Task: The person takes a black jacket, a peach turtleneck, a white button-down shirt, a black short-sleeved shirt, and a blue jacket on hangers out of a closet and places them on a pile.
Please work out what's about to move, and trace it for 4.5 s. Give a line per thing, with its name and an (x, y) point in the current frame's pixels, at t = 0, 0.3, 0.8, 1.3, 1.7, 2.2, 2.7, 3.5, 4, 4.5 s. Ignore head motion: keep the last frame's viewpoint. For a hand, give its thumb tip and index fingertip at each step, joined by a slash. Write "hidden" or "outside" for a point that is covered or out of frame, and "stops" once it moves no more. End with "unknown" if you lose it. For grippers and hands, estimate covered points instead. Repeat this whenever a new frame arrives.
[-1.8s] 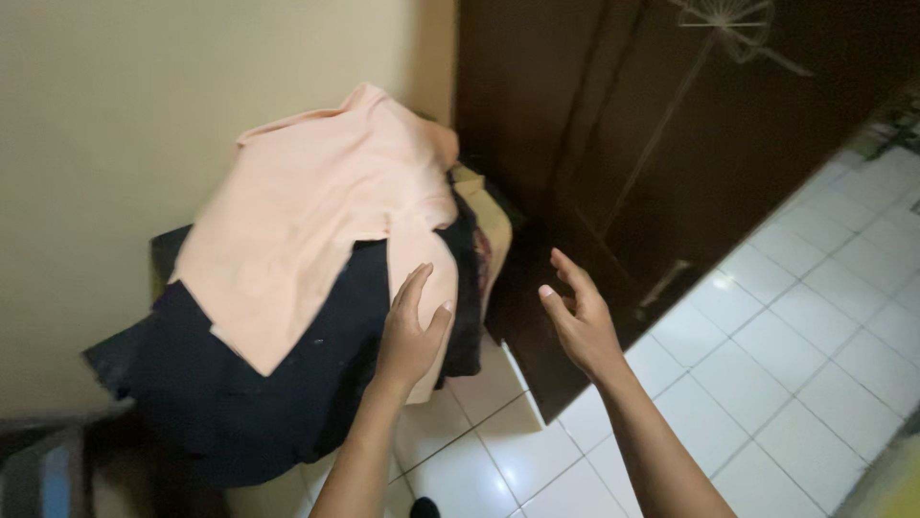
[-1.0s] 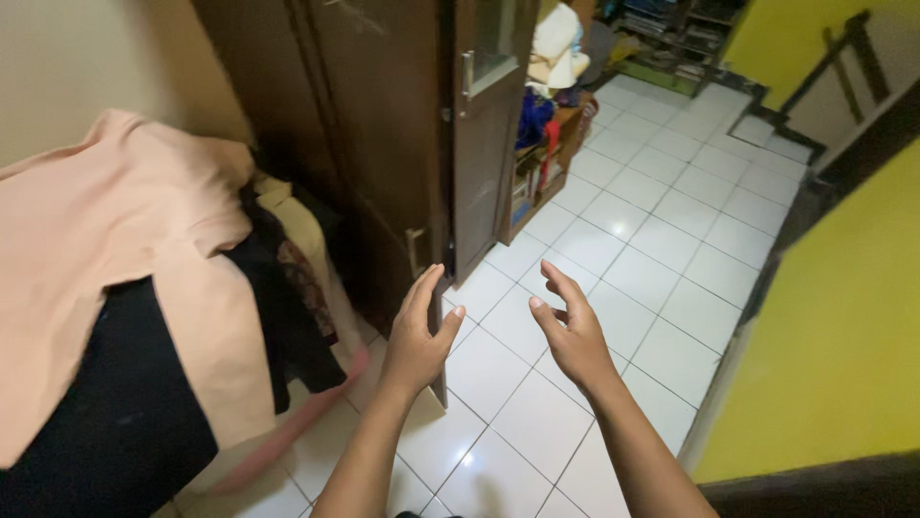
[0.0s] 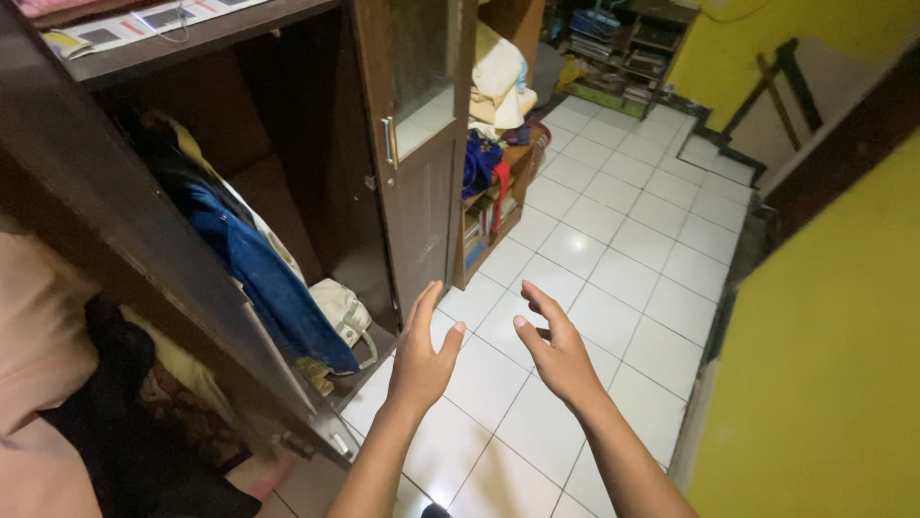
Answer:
white button-down shirt on hanger: (259, 223) (259, 223) (259, 223) (259, 223) (259, 223) (259, 223) (339, 225) (364, 222) (351, 218) (357, 211)
left hand: (459, 325)/(436, 283) (464, 290)/(438, 255) (450, 230)/(420, 208) (425, 219)/(392, 205) (367, 205)/(326, 197) (322, 204)/(307, 205) (371, 193)/(374, 202) (396, 157)/(388, 172) (388, 155)/(386, 157) (384, 158)/(383, 157)
right hand: (516, 319)/(524, 282) (517, 275)/(518, 243) (516, 210)/(509, 185) (492, 195)/(478, 176) (447, 169)/(435, 155) (381, 150)/(373, 143) (359, 152)/(351, 145) (313, 117)/(317, 125) (294, 90)/(297, 96) (324, 82)/(329, 93)

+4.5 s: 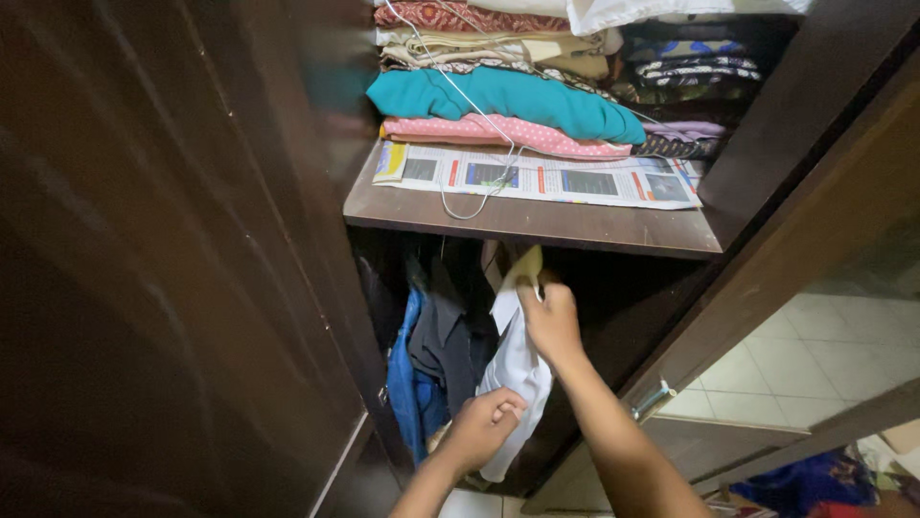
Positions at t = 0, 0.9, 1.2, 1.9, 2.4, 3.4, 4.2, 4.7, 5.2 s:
white button-down shirt on hanger: (517, 367) (597, 499) outside outside outside outside outside outside outside
left hand: (518, 414)/(521, 408) (510, 420)/(502, 361) (489, 496)/(491, 457) outside outside outside outside outside outside
right hand: (520, 286)/(524, 294) (631, 489)/(608, 463) outside outside outside outside outside outside outside

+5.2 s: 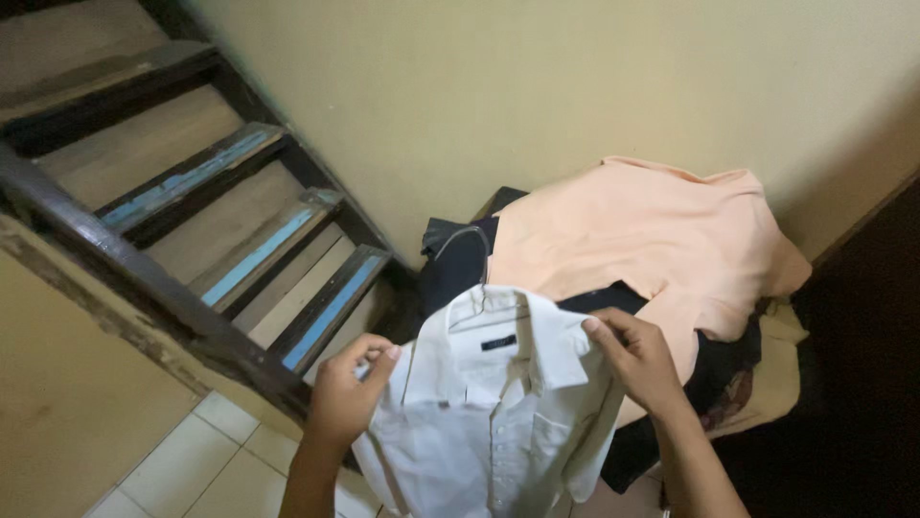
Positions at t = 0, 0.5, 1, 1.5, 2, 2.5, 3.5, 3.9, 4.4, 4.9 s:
white button-down shirt on hanger: (492, 417) (540, 317) (604, 224) (604, 248) (593, 259) (602, 268) stops
left hand: (397, 350)/(391, 349) (469, 269)/(460, 255) (494, 262)/(485, 243) (490, 233)/(487, 227) (506, 261)/(504, 239) (515, 244)/(511, 220) (617, 374)/(625, 340) (696, 499)/(708, 451) outside outside
right hand: (587, 323)/(581, 330) (681, 249)/(669, 257) (750, 197)/(741, 190) (729, 235)/(721, 237) (677, 290)/(707, 285) (675, 333)/(723, 330) (736, 473)/(795, 471) outside outside outside

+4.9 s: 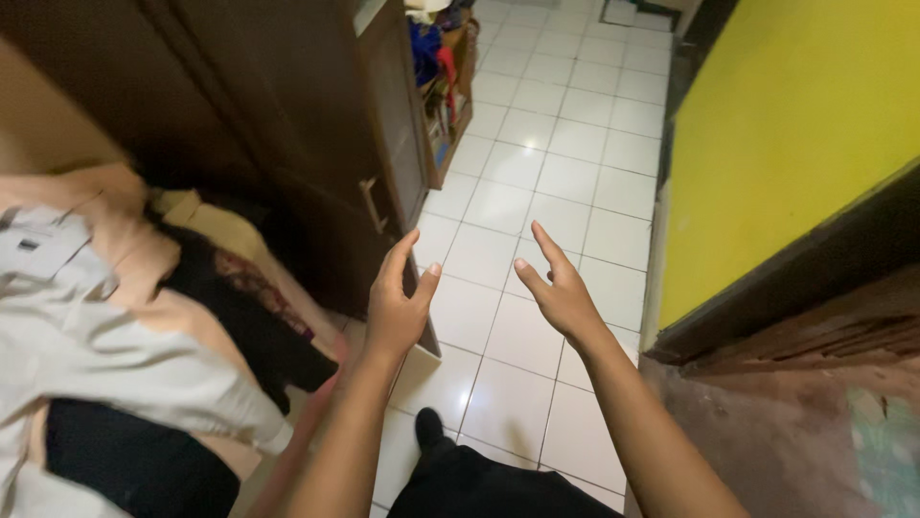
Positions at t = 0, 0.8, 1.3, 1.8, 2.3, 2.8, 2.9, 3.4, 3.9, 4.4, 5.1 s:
black short-sleeved shirt on hanger: hidden (226, 246) (226, 246) (226, 246) (226, 246) (226, 246) (226, 246) (226, 246) (226, 246) (318, 210) (346, 203)
left hand: (434, 266)/(416, 232) (507, 153)/(487, 131) (489, 159)/(469, 140) (426, 159)/(401, 146) (391, 158)/(361, 151) (347, 141)/(318, 136) (336, 141)/(306, 137) (283, 122)/(242, 117) (256, 107)/(228, 105) (254, 73)/(258, 86) (298, 43)/(299, 58)
right hand: (516, 261)/(533, 223) (577, 151)/(596, 130) (563, 139)/(578, 120) (497, 134)/(502, 114) (445, 119)/(440, 102) (387, 100)/(377, 85) (372, 100)/(363, 85) (310, 104)/(300, 93) (261, 91)/(248, 85) (265, 71)/(251, 67) (277, 50)/(264, 53)

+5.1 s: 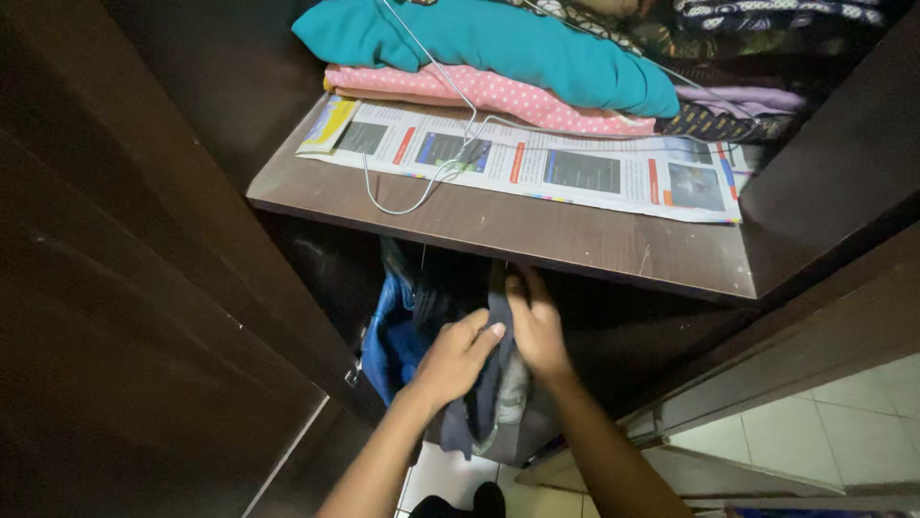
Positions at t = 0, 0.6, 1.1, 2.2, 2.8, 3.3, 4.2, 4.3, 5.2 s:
black short-sleeved shirt on hanger: (484, 381) (472, 424) (433, 448) outside outside outside outside outside outside
left hand: (503, 327)/(494, 331) (486, 392)/(475, 396) (411, 458)/(402, 434) outside outside outside outside outside outside
right hand: (512, 283)/(514, 262) (485, 312)/(485, 296) (430, 380)/(435, 357) outside outside outside outside outside outside

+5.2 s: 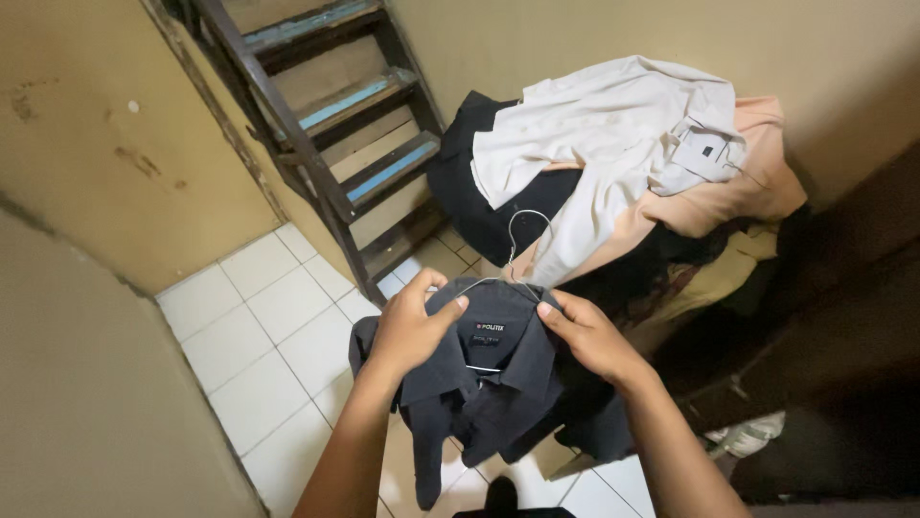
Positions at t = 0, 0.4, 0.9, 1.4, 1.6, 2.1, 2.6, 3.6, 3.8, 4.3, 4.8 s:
black short-sleeved shirt on hanger: (482, 396) (468, 324) (459, 251) (472, 211) (481, 198) (531, 140) (585, 165) (569, 192) (562, 189) stops
left hand: (464, 300)/(445, 286) (453, 236)/(441, 229) (448, 154)/(441, 140) (442, 125)/(441, 116) (450, 109)/(447, 99) (509, 45)/(504, 5) (557, 115)/(574, 89) (543, 139)/(552, 133) (538, 142)/(548, 136) (550, 157)/(562, 151) (597, 232)/(614, 226)
right hand: (537, 306)/(531, 317) (523, 249)/(512, 261) (515, 170)/(505, 180) (528, 140)/(518, 146) (540, 127)/(532, 140) (618, 57)/(607, 66) (722, 91)/(708, 95) (646, 179)/(679, 168) (625, 185)/(657, 176) (603, 211)/(640, 207) (633, 299)/(682, 301)

